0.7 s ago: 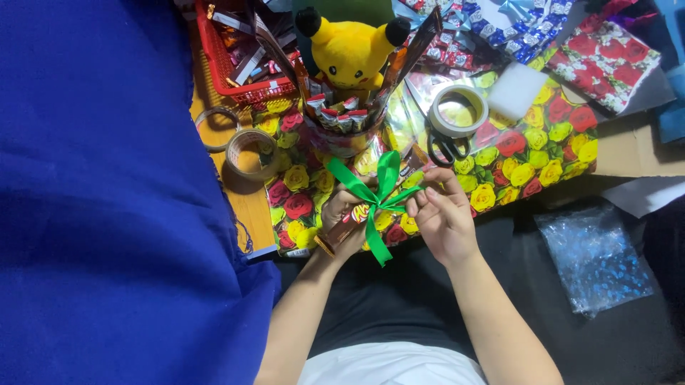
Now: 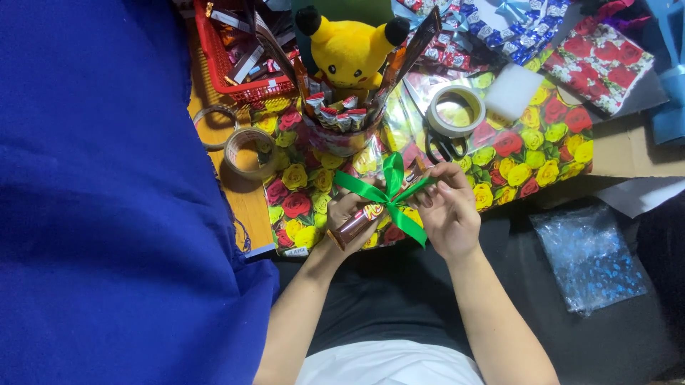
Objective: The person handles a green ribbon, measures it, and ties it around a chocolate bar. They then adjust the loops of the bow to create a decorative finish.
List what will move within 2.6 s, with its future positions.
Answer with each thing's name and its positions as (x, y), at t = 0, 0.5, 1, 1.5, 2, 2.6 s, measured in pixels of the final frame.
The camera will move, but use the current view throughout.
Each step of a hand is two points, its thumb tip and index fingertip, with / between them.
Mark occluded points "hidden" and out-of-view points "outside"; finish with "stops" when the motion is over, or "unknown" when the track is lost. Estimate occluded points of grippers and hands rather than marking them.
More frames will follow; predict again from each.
green ribbon: (389, 202) (385, 206) (378, 201) (378, 190) (375, 197) (388, 187)
brown wrapped chocolate bar: (380, 205) (376, 208) (368, 203) (374, 192) (372, 191) (382, 189)
left hand: (384, 211)/(374, 205) (387, 205)/(381, 203) (379, 203)/(372, 198) (375, 199)/(385, 172) (373, 203)/(389, 188) (384, 198)/(397, 198)
right hand: (438, 188)/(433, 174) (401, 205)/(397, 202) (404, 192)/(402, 195) (420, 188)/(419, 168) (401, 202)/(402, 185) (424, 185)/(415, 166)

